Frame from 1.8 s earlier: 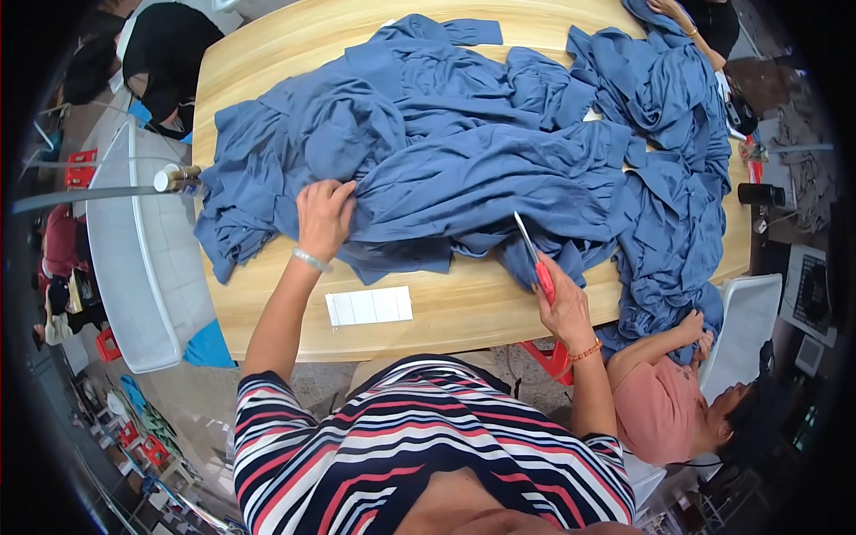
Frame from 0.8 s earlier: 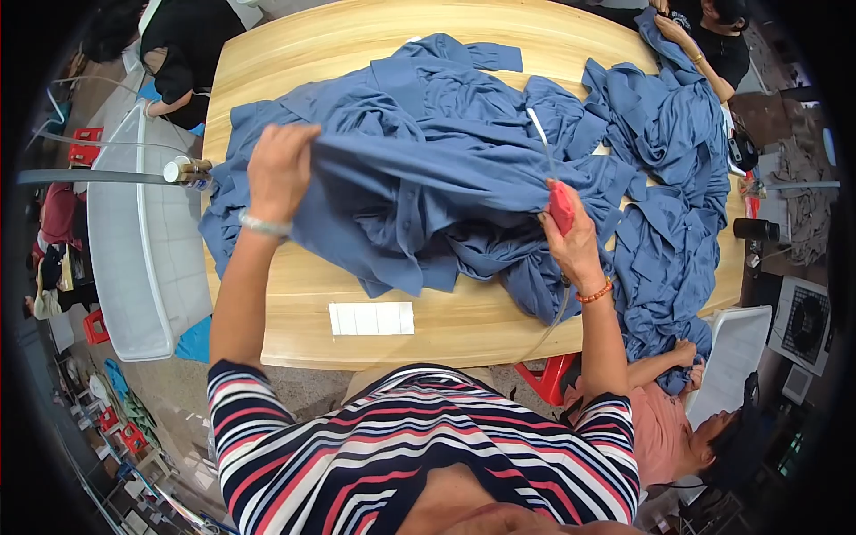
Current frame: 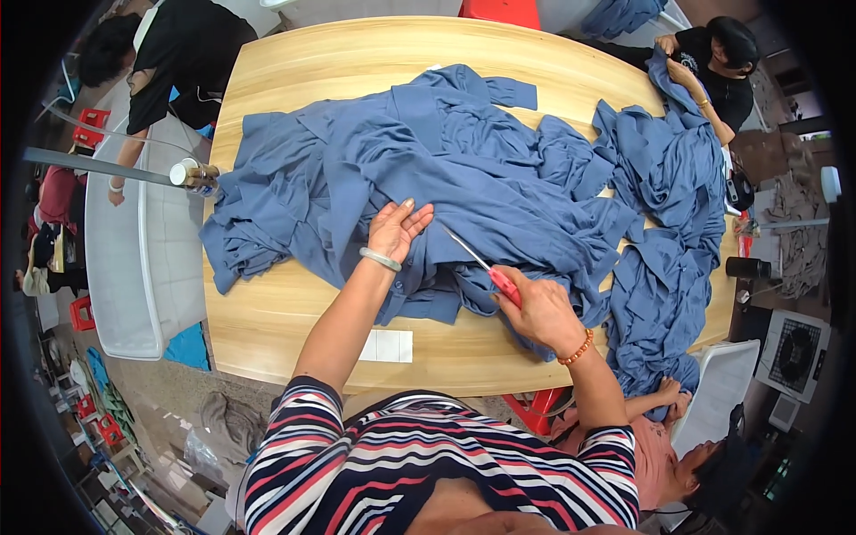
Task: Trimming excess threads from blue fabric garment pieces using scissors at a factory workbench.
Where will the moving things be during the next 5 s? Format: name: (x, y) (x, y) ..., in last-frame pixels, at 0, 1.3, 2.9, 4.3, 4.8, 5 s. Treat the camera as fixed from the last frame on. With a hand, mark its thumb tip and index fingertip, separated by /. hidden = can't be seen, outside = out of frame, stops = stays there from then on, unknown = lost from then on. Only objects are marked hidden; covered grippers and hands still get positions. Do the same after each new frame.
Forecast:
red air blow gun with metal nozzle: (502, 282) (510, 318) hidden (546, 285) (533, 292) (503, 309)
blue shirt: (481, 214) (473, 231) (658, 255) (665, 284) stops
blue shirt: (392, 195) (392, 195) (392, 195) (329, 190) (333, 178) (326, 190)
left hand: (410, 201)/(408, 204) (417, 245)/(418, 239) (560, 391)/(575, 379) (247, 194)/(238, 189) (364, 230)/(358, 210) (288, 211)/(290, 213)
right hand: (498, 298)/(501, 269) (506, 327)/(510, 298) (676, 339)/(676, 345) (535, 294)/(544, 269) (525, 301)/(534, 276) (501, 319)/(503, 291)

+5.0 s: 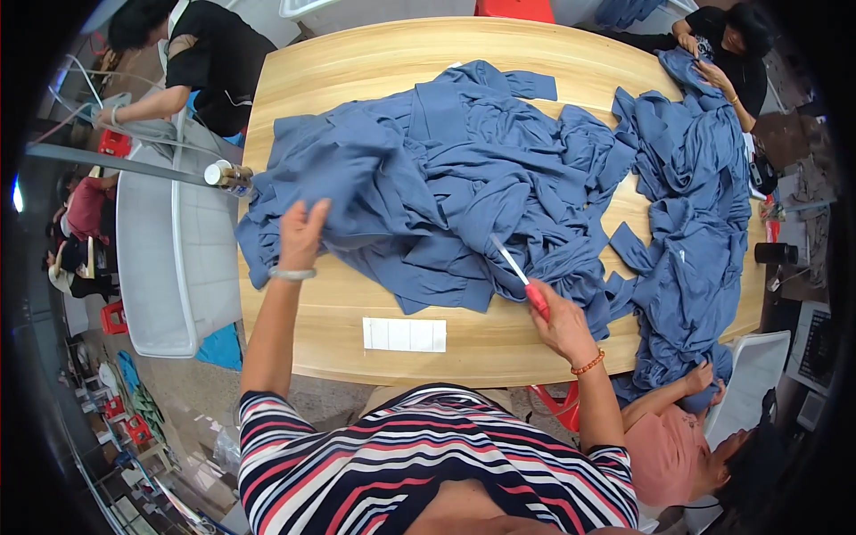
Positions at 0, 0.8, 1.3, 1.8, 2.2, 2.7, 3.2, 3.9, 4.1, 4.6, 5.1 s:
red air blow gun with metal nozzle: (535, 297) (602, 169) (639, 62) (585, 335) (578, 367) (547, 337) (566, 308) (551, 284) (552, 330) (577, 318) (596, 308)
blue shirt: (361, 181) (320, 208) (606, 216) (559, 233) (563, 235) (555, 232) (550, 229) (534, 229) (559, 231) (679, 266) (699, 268)
blue shirt: (515, 214) (515, 214) (515, 214) (515, 214) (515, 214) (515, 214) (515, 214) (515, 214) (515, 214) (515, 214) (518, 247)
left hand: (324, 205)/(325, 207) (69, 295)/(68, 271) (138, 198)/(132, 168) (490, 246)/(481, 234) (499, 249)/(495, 251) (486, 262)/(484, 265) (493, 200)/(490, 207) (483, 209)/(482, 217) (491, 203)/(492, 212) (594, 358)/(615, 329) (466, 250)/(471, 217)
right hand: (534, 307)/(535, 279) (417, 237)/(411, 187) (660, 289)/(668, 254) (577, 348)/(588, 321) (573, 374)/(580, 345) (540, 348)/(545, 323) (559, 320)/(567, 293) (545, 299)/(551, 281) (545, 340)/(551, 322) (697, 326)/(699, 326) (585, 320)/(602, 291)

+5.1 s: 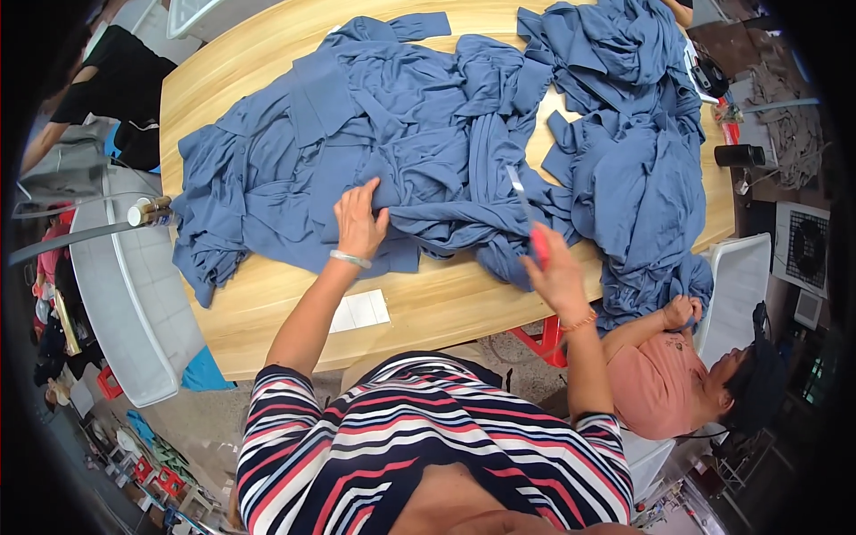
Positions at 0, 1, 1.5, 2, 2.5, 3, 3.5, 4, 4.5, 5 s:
red air blow gun with metal nozzle: (539, 242) (543, 170) (414, 109) (541, 66) (586, 67) (660, 166) (667, 152) (621, 214) (636, 210) (459, 253)
blue shirt: (441, 194) (379, 163) (386, 160) (398, 131) (396, 116) (480, 159) (389, 120) (416, 198) (399, 218) (403, 214)
left hand: (385, 211)/(381, 176) (326, 190)/(293, 171) (444, 244)/(426, 223) (423, 189)/(426, 187) (233, 81)/(236, 69) (360, 215)/(350, 192) (180, 133)/(182, 98) (300, 269)/(309, 259) (330, 336)/(332, 330) (346, 225)/(341, 222)
right hand: (530, 257)/(541, 222) (532, 184)/(540, 151) (413, 139)/(418, 106) (491, 94)/(490, 59) (551, 74)/(552, 54) (641, 166)/(650, 156) (641, 150)/(649, 138) (607, 217)/(612, 202) (623, 218)/(632, 200) (454, 263)/(447, 235)

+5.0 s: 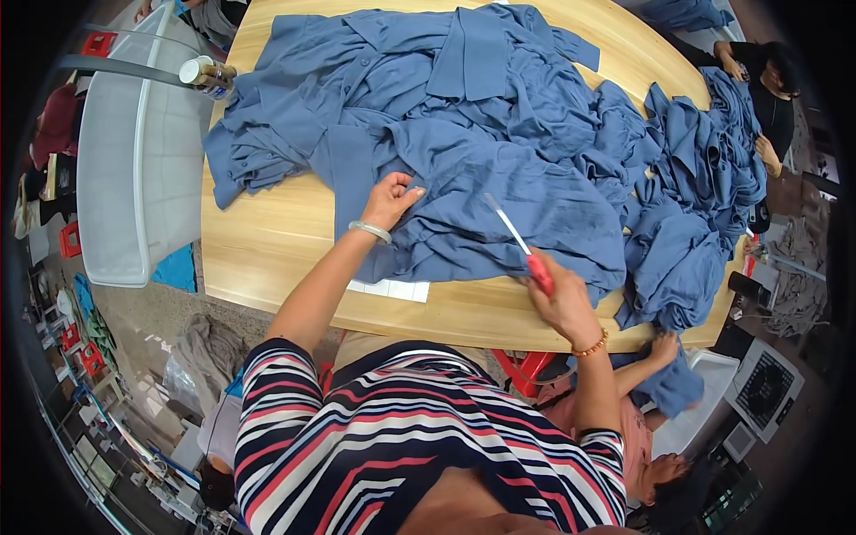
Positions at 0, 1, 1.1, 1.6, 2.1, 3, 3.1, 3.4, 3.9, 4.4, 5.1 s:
red air blow gun with metal nozzle: (538, 272) (465, 241) (444, 212) (444, 267) (488, 282) (554, 305) (564, 301) (589, 303) (574, 287) (534, 262) (560, 203)
blue shirt: (488, 207) (486, 203) (494, 203) (552, 237) (701, 275) (679, 263) stops
blue shirt: (528, 96) (528, 96) (528, 96) (528, 96) (528, 96) (528, 96) (528, 96) (520, 103) (535, 116) (544, 114) (548, 109)
blue shirt: (623, 280) (623, 280) (623, 280) (623, 280) (623, 280) (517, 244) (515, 250) (505, 252) stops
left hand: (419, 189)/(412, 183) (408, 175)/(401, 181) (409, 175)/(403, 179) (452, 254)/(453, 257) (596, 322)/(609, 304) (485, 252)/(483, 231) (474, 239)/(468, 209) (497, 149)/(477, 119) (398, 193)/(405, 173) (508, 120)/(501, 121) (511, 121)/(504, 125)
right hand: (529, 279)/(533, 250) (468, 253)/(475, 235) (447, 228)/(459, 218) (453, 281)/(458, 264) (697, 316)/(703, 315) (544, 312)/(551, 291) (555, 308)/(564, 288) (579, 306)/(590, 286) (561, 286)/(570, 266) (524, 269)/(536, 248) (555, 223)/(564, 218)

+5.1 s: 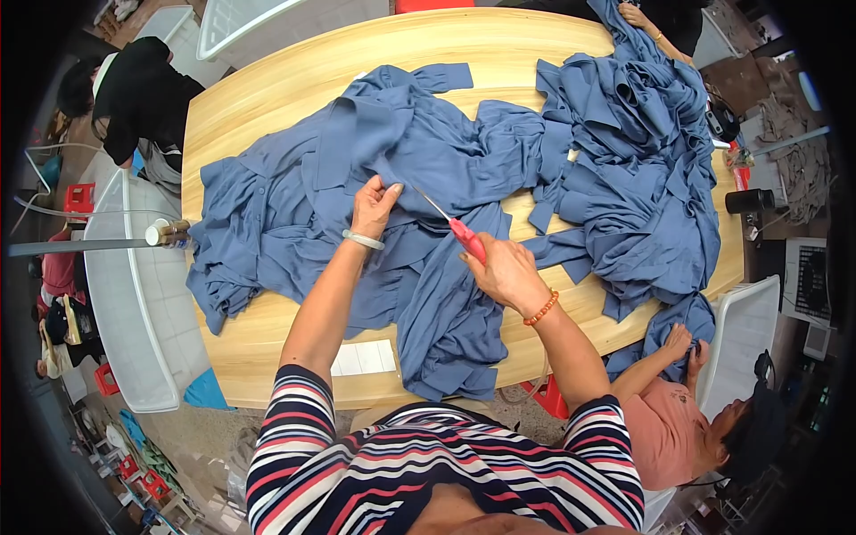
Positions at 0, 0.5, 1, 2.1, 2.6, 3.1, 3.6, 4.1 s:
red air blow gun with metal nozzle: (467, 239) (503, 267) (472, 255) hidden (539, 281) (494, 263) (485, 258) (498, 275)
blue shirt: (435, 154) (437, 144) (439, 139) (652, 244) (655, 267) stops
blue shirt: (451, 305) (451, 305) (451, 305) (451, 305) (455, 267) (453, 270) (449, 271) (460, 274)
left hand: (401, 184)/(397, 191) (409, 173)/(395, 144) (399, 171)/(397, 168) (550, 339)/(561, 319) (455, 194)/(438, 176) (437, 184)/(430, 186) (429, 182)/(421, 186) (438, 177)/(422, 159)
right hand: (467, 261)/(480, 251) (497, 278)/(503, 261) (475, 275)/(481, 261) (679, 263)/(682, 258) (536, 293)/(542, 264) (499, 282)/(500, 257) (492, 279)/(493, 259) (498, 294)/(499, 270)

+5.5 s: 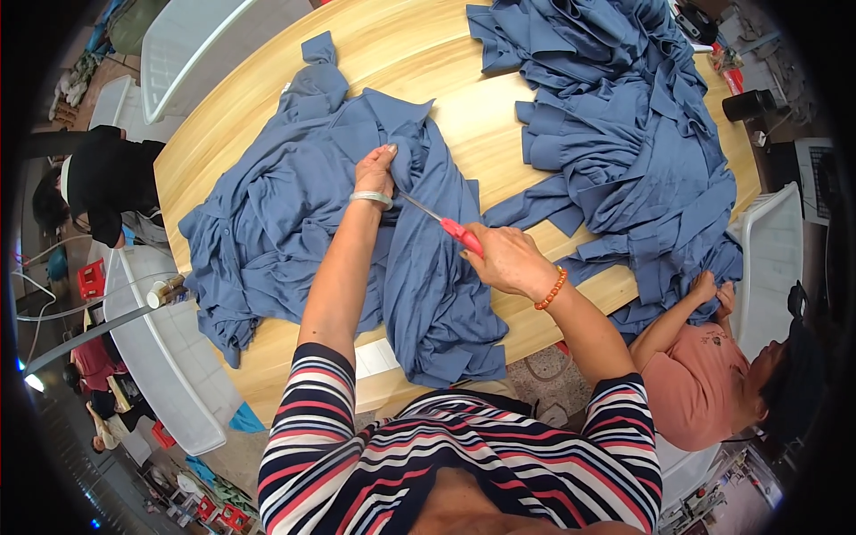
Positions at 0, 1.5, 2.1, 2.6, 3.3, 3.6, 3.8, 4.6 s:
red air blow gun with metal nozzle: (461, 235) (512, 333) (720, 244) (543, 246) (398, 296) (335, 293) (325, 289) (364, 299)
blue shirt: (435, 261) (372, 167) (687, 183) (637, 179) stops
blue shirt: (294, 187) (294, 187) (294, 187) (312, 219) (344, 236) (333, 224) (322, 227) (313, 240)
left hand: (395, 146)/(394, 145) (174, 38)/(193, 6) (557, 167)/(542, 131) (419, 289)/(419, 276) (269, 243)/(262, 242) (278, 243)/(277, 250) (275, 246)/(275, 253) (295, 292)/(282, 276)
right hand: (472, 249)/(473, 231) (517, 337)/(504, 308) (710, 243)/(715, 241) (536, 262)/(535, 230) (401, 311)/(385, 277) (337, 307)/(335, 279) (325, 300)/(330, 278) (364, 315)/(357, 285)

